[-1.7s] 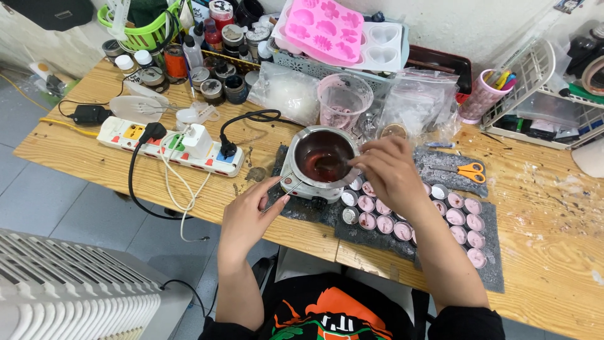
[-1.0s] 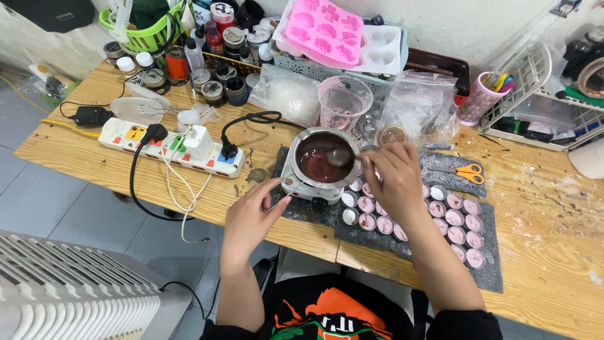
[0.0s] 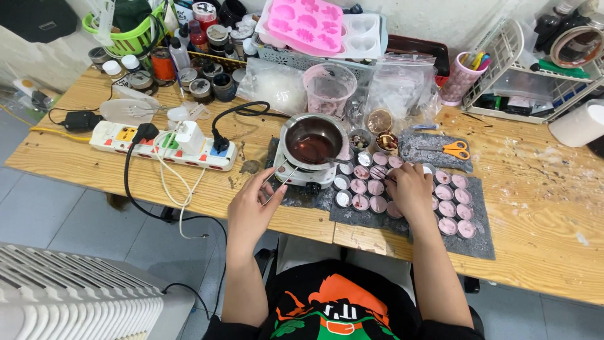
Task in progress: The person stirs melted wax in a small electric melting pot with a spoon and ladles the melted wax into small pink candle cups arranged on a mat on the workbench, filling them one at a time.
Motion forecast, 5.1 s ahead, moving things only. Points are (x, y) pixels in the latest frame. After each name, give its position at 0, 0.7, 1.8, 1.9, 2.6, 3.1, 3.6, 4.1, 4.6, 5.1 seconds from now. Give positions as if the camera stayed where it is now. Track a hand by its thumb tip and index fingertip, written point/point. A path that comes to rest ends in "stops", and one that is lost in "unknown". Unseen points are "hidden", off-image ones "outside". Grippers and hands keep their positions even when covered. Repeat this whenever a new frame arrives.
metal tweezers: (380, 175) (321, 132) (321, 133) (331, 126) (437, 132) (442, 149) (444, 147) (385, 167) (394, 140) (350, 137)
metal tealight candle cup: (361, 173) (361, 173) (361, 173) (361, 173) (361, 173) (361, 173) (361, 173) (361, 173) (366, 136) (320, 145)
right hand: (387, 183)/(391, 177) (335, 133)/(326, 129) (335, 136)/(326, 131) (347, 134)/(338, 128) (445, 137)/(451, 136) (451, 156)/(454, 156) (456, 155)/(462, 153) (391, 172)/(395, 170) (408, 143)/(411, 144) (357, 143)/(362, 138)

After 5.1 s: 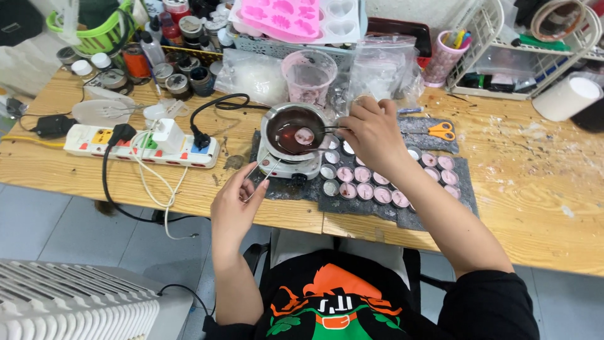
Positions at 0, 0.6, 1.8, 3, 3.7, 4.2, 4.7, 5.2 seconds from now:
metal tweezers: (332, 127) (447, 176) (436, 184) stops
orange-handled scissors: (432, 131) (432, 131) (431, 128) hidden (466, 150) stops
left hand: (268, 185)/(254, 164) (291, 181)/(274, 165) (438, 151)/(428, 145) (423, 155)/(412, 138) (381, 157)/(370, 138) (386, 154)/(371, 132) (385, 150)/(374, 126) (386, 179)/(374, 173)
right hand: (339, 133)/(344, 128) (447, 175)/(453, 177) (433, 137)/(432, 122) (436, 132)/(436, 127) (386, 129)/(385, 124) (374, 123)/(376, 119) (381, 124)/(378, 119) (377, 135)/(378, 120)

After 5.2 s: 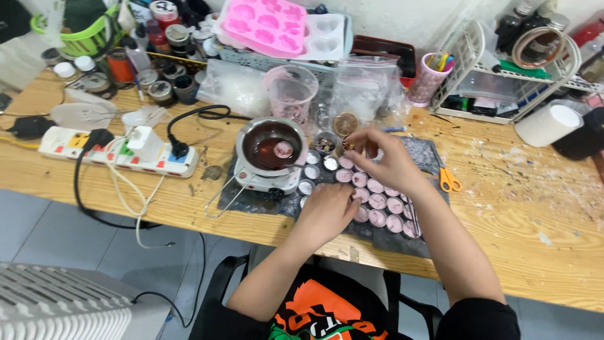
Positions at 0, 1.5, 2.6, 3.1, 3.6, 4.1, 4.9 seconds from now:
metal spoon: (291, 165) (289, 127) (279, 155) (285, 141) (284, 148) (283, 156) (279, 152)
left hand: (357, 201)/(346, 194) (232, 193)/(224, 173) (230, 191)/(223, 173) (233, 193)/(228, 172) stops
right hand: (347, 157)/(348, 142) (307, 133)/(300, 126) (296, 157)/(289, 150) (299, 149)/(294, 142) (294, 153)/(287, 144) (295, 157)/(288, 153) (299, 152)/(293, 149)

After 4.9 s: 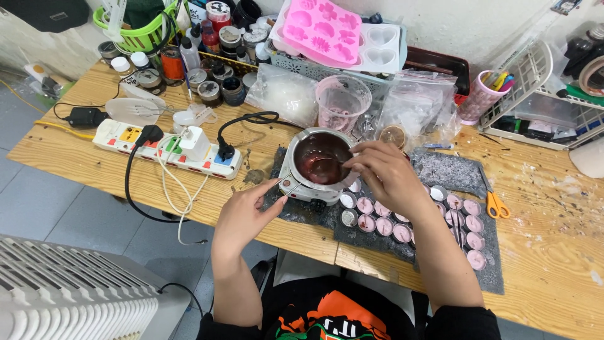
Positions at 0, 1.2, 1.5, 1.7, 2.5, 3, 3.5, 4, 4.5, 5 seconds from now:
metal spoon: (332, 165) (341, 142) (339, 149) (344, 168) (350, 177) stops
metal tweezers: (457, 229) (457, 229) (457, 229) (457, 229) (460, 224) (448, 195) (331, 160) (339, 150) (328, 152) (333, 180)
right hand: (356, 168)/(348, 164) (372, 140)/(364, 140) (357, 156)/(353, 152) (360, 154)/(357, 158) (450, 225)/(466, 226) (432, 187)/(441, 179) (334, 161)/(342, 154) (347, 148)/(355, 147) (336, 151)/(346, 144) (351, 182)/(349, 176)

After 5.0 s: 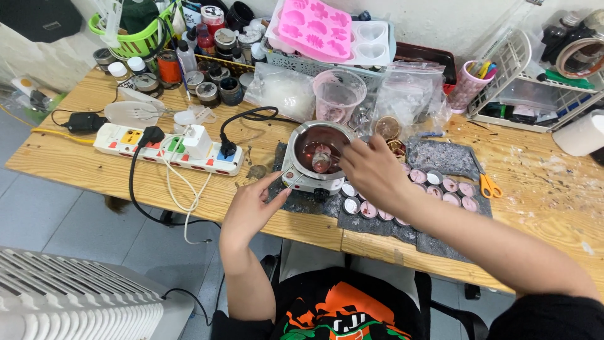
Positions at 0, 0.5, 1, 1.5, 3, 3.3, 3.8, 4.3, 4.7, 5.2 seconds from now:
metal tweezers: (340, 164) (360, 189) (370, 194) (371, 192) (395, 184) (391, 186) (389, 181) (383, 178) (396, 182) (400, 194)
metal tealight candle cup: (321, 163) (335, 171) (341, 168) (340, 166) (370, 179) stops
right hand: (353, 170)/(352, 164) (365, 194)/(369, 192) (368, 193)/(374, 195) (369, 189)/(375, 192) (393, 184)/(403, 183) (389, 189)/(394, 186) (384, 182)/(391, 176) (376, 177)/(381, 174) (391, 180)/(397, 178) (399, 191)/(403, 191)

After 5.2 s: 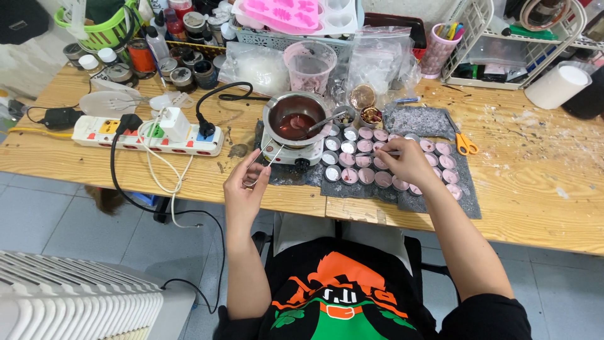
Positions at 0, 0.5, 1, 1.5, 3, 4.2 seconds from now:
metal spoon: (324, 122) (324, 122) (324, 122) (319, 120) (303, 93) (310, 102)
left hand: (268, 170)/(258, 150) (269, 170)/(258, 151) (269, 170)/(259, 151) (270, 172)/(261, 150) (270, 171)/(259, 149) (278, 152)/(265, 142)
right hand: (377, 154)/(381, 154) (373, 156)/(378, 154) (366, 155)/(374, 154) (332, 118)/(328, 109) (322, 107)/(320, 104) (328, 120)/(323, 116)

